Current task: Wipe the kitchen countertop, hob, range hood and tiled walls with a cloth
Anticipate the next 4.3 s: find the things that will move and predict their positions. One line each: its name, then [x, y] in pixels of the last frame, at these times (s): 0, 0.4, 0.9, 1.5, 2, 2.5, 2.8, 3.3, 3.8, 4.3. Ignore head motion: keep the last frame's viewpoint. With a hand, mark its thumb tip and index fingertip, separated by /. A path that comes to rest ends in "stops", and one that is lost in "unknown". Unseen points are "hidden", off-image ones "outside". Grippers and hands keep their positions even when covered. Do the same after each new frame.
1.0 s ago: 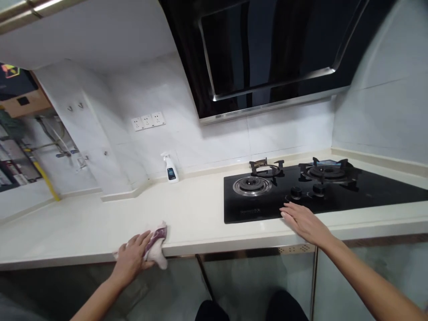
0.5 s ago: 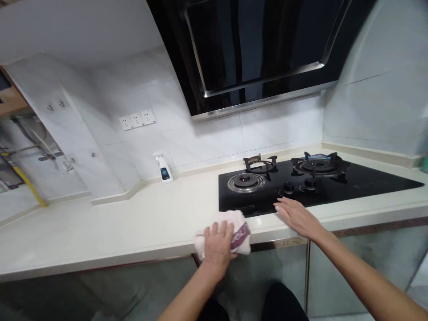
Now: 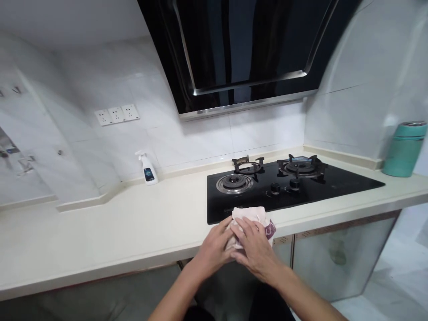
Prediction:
pale pink cloth with purple patch: [251, 228] [236, 233] [319, 215] [300, 219] [232, 235] [314, 205] [321, 196] [238, 215] [254, 183] [220, 198]
left hand: [236, 246]/[237, 226] [195, 222]/[193, 216] [196, 223]/[195, 220] [198, 222]/[196, 222] [196, 222]/[195, 222] [196, 223]/[195, 222] stops
right hand: [232, 249]/[230, 226] [217, 253]/[217, 229] [304, 217]/[301, 206] [289, 220]/[288, 212] [220, 249]/[219, 233] [308, 191]/[311, 191] [305, 188]/[310, 185] [231, 208]/[230, 204] [243, 187]/[251, 181] [211, 206]/[214, 196]

